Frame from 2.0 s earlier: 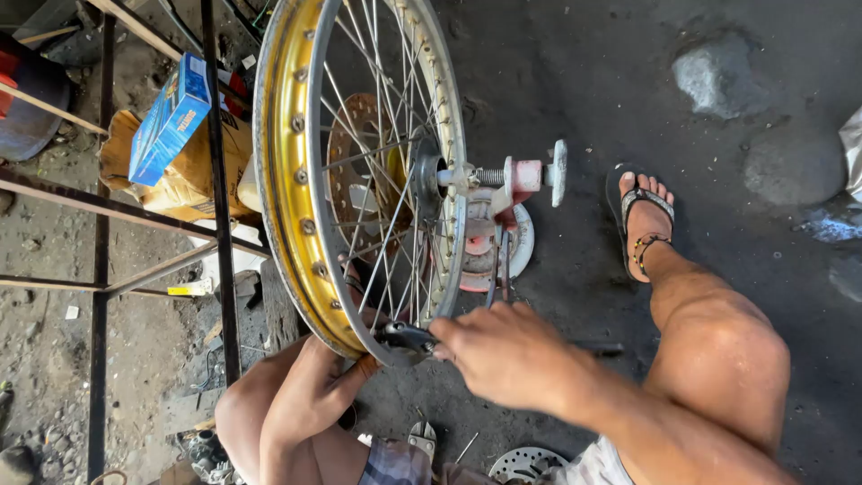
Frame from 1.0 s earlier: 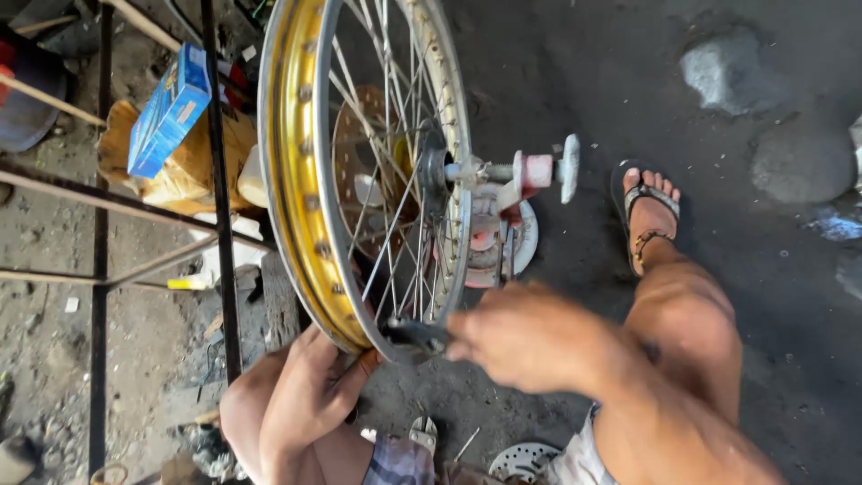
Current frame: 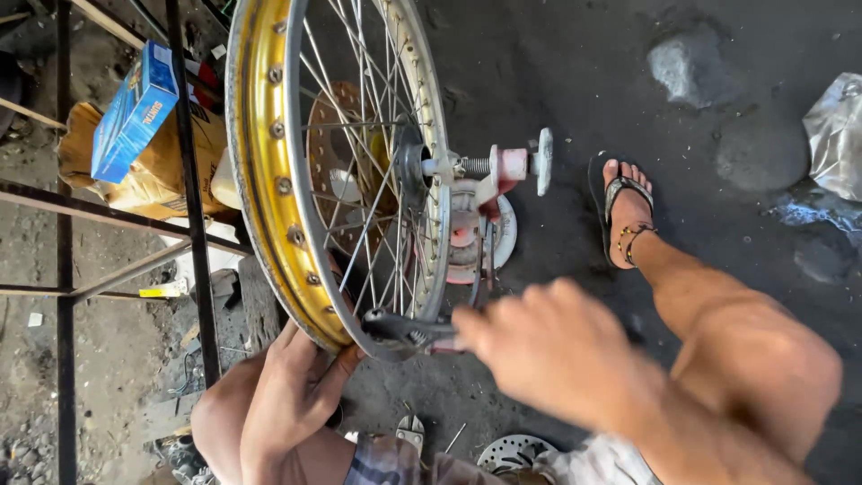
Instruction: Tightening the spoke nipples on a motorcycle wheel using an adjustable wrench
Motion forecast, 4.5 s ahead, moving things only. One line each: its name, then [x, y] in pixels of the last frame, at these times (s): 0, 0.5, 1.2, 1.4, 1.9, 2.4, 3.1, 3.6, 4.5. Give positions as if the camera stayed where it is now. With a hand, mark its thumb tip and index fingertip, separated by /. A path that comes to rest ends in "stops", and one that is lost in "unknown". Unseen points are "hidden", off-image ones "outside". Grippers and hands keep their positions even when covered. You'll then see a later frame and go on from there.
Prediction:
adjustable wrench: [474, 334] [468, 321] [462, 342] [476, 379] [482, 365] [476, 429] [517, 279] [504, 336] [503, 295]
left hand: [357, 350]/[352, 331] [358, 355]/[355, 337] [355, 353]/[350, 336] [364, 353]/[357, 340] [358, 350]/[351, 332] [370, 352]/[357, 340] [331, 330]/[324, 322] [367, 355]/[348, 375] [367, 356]/[368, 328]
right hand: [472, 331]/[463, 318] [486, 325]/[479, 315] [434, 341]/[449, 335] [503, 411]/[451, 342] [538, 399]/[500, 409] outside/[522, 464] [510, 311]/[488, 302] [442, 340]/[465, 322] [422, 318]/[456, 360]

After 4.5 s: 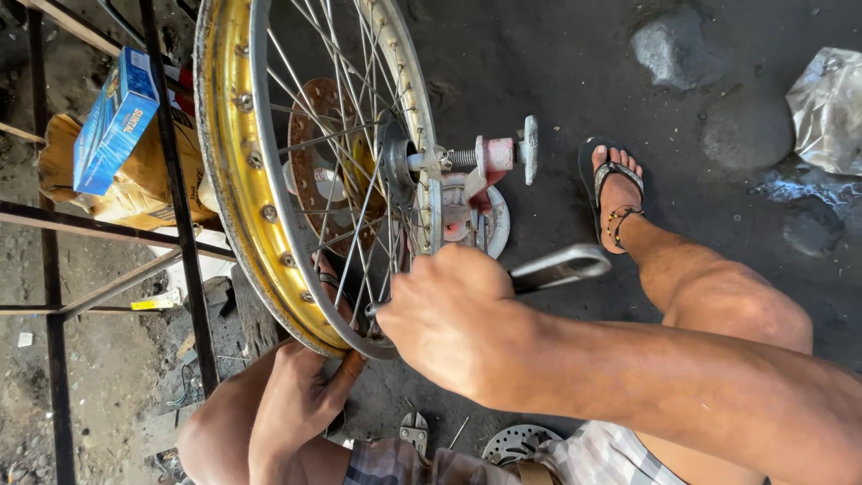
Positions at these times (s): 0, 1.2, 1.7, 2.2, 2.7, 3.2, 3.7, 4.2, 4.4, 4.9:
adjustable wrench: [492, 284] [474, 287] [476, 275] [489, 300] [482, 327] [517, 289] [507, 304] [497, 266] [511, 250] [497, 267]
left hand: [359, 353]/[359, 325] [356, 356]/[344, 305] [368, 350]/[364, 299] [368, 347]/[361, 301] [370, 349]/[368, 306] [364, 348]/[357, 303] [360, 348]/[356, 304] [349, 351]/[337, 320] [351, 347]/[346, 320] [360, 346]/[354, 327]
right hand: [411, 312]/[447, 352] [399, 322]/[419, 340] [418, 342]/[430, 341] [418, 336]/[422, 341] [417, 338]/[419, 320] [465, 317]/[426, 274] [446, 317]/[410, 275] [451, 278]/[441, 276] [425, 289]/[424, 268] [406, 322]/[434, 326]

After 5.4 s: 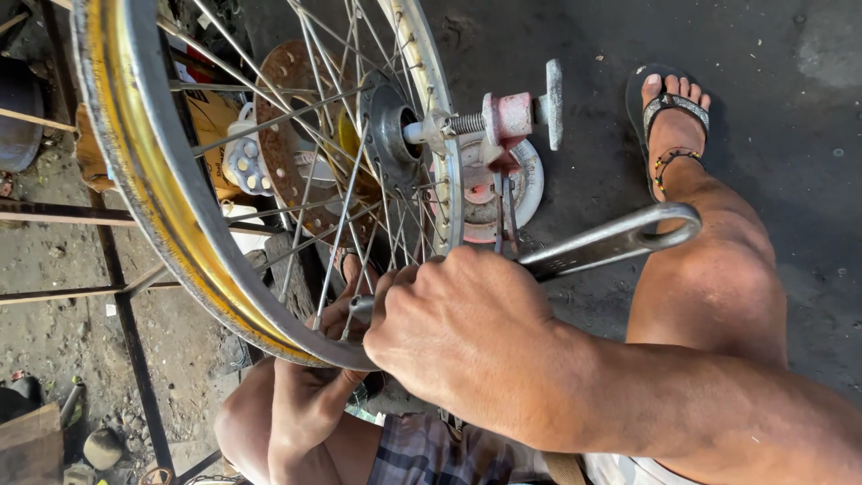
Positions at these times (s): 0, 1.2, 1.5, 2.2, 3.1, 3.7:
adjustable wrench: [523, 267] [517, 285] [510, 285] [506, 286] [497, 329] [492, 317]
left hand: [370, 358]/[359, 286] [362, 360]/[358, 302] [370, 358]/[371, 316] [376, 352]/[380, 318] [374, 351]/[357, 284] [373, 352]/[376, 312]
right hand: [402, 331]/[421, 340] [411, 349]/[404, 338] [412, 350]/[419, 350] [417, 326]/[420, 334] [419, 350]/[423, 315] [425, 339]/[446, 330]

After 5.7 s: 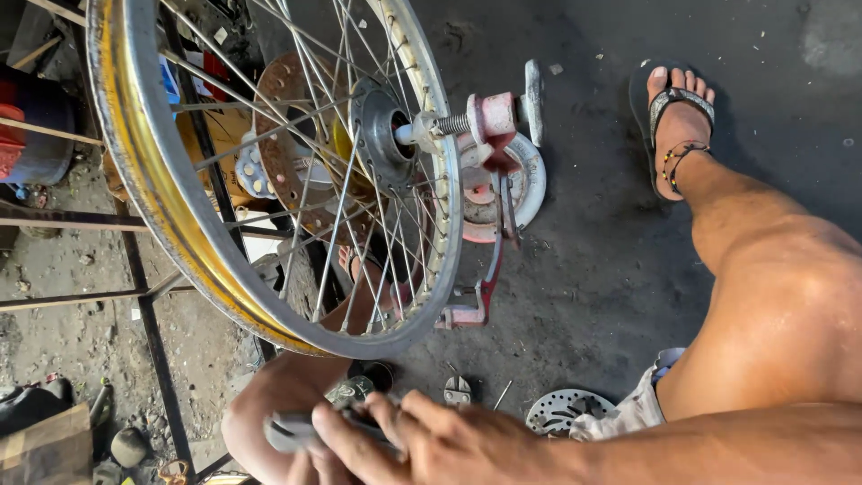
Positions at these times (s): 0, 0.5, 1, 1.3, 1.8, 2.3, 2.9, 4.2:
adjustable wrench: [357, 431] [337, 318] [335, 316] [336, 312] [337, 315] [331, 314] [341, 316] [340, 321]
right hand: [396, 461]/[330, 417] [419, 372]/[381, 271] [414, 373]/[373, 295] [415, 362]/[376, 290] [414, 363]/[375, 290] [410, 362]/[374, 291] [411, 363]/[377, 294] [404, 355]/[367, 303]

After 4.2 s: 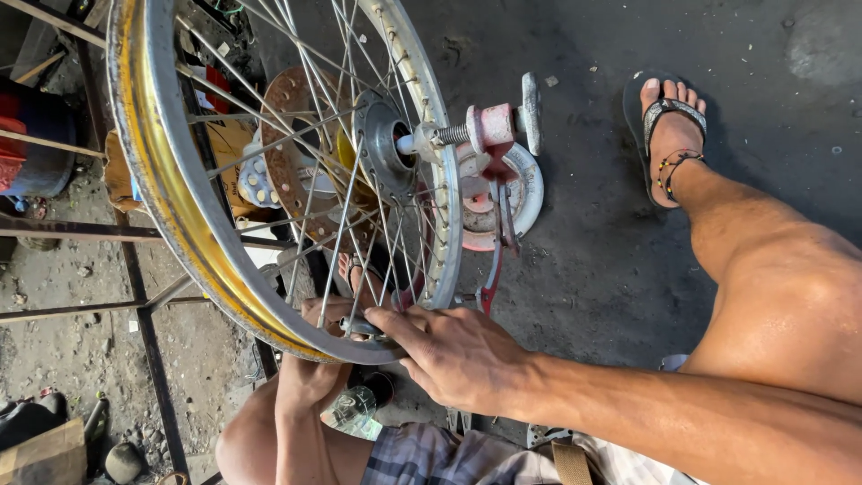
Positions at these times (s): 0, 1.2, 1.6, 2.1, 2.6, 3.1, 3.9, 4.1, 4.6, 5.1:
adjustable wrench: [342, 327] [333, 327] [292, 337] [285, 343] [315, 329] [350, 320] [345, 324] stops
left hand: [351, 342]/[359, 311] [344, 346]/[342, 306] [323, 352]/[318, 325] [322, 353]/[331, 323] [336, 350]/[335, 322] [345, 349]/[343, 336] [361, 326]/[373, 317] [365, 325]/[374, 315] [364, 332]/[365, 310] [330, 349]/[347, 302]
right hand: [405, 361]/[369, 309] [402, 361]/[365, 303] [393, 367]/[348, 304] [425, 344]/[387, 310] [428, 336]/[416, 323] [434, 330]/[421, 330] [418, 352]/[391, 326] [418, 353]/[373, 321] [421, 353]/[389, 334] [405, 360]/[397, 327]

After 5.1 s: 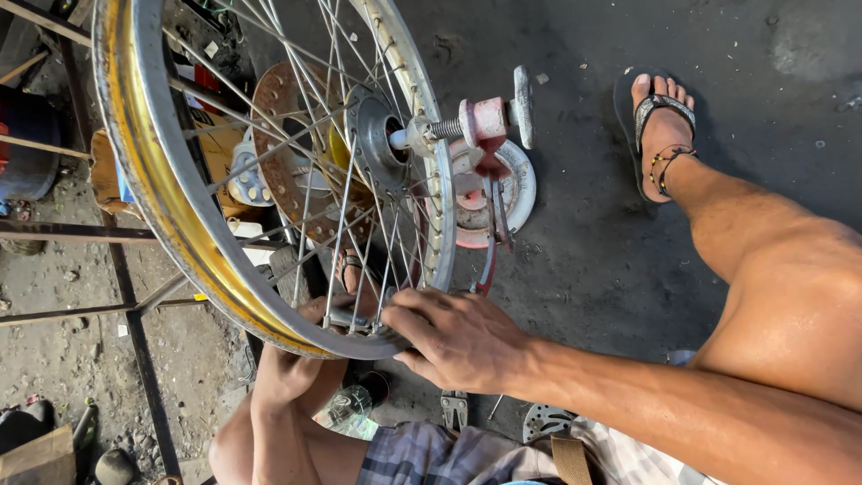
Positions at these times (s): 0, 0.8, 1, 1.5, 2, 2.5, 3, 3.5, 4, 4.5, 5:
adjustable wrench: [334, 321] [333, 318] [330, 316] [330, 313] [338, 317] [337, 316] [342, 320] [337, 324] [353, 324] [355, 323] [365, 328]
left hand: [326, 345]/[342, 299] [336, 329]/[358, 304] [330, 329]/[353, 309] [337, 333]/[348, 325] [333, 342]/[336, 312] [335, 337]/[336, 314] [335, 334]/[344, 310] [347, 341]/[343, 318] [353, 332]/[359, 317] [343, 346]/[334, 306] [298, 350]/[304, 333]
right hand: [401, 355]/[392, 322] [387, 370]/[364, 299] [387, 368]/[356, 306] [383, 371]/[354, 306] [399, 362]/[377, 317] [400, 364]/[379, 320] [410, 339]/[381, 316] [400, 348]/[378, 321] [431, 328]/[396, 313] [417, 348]/[401, 305] [432, 330]/[408, 303]

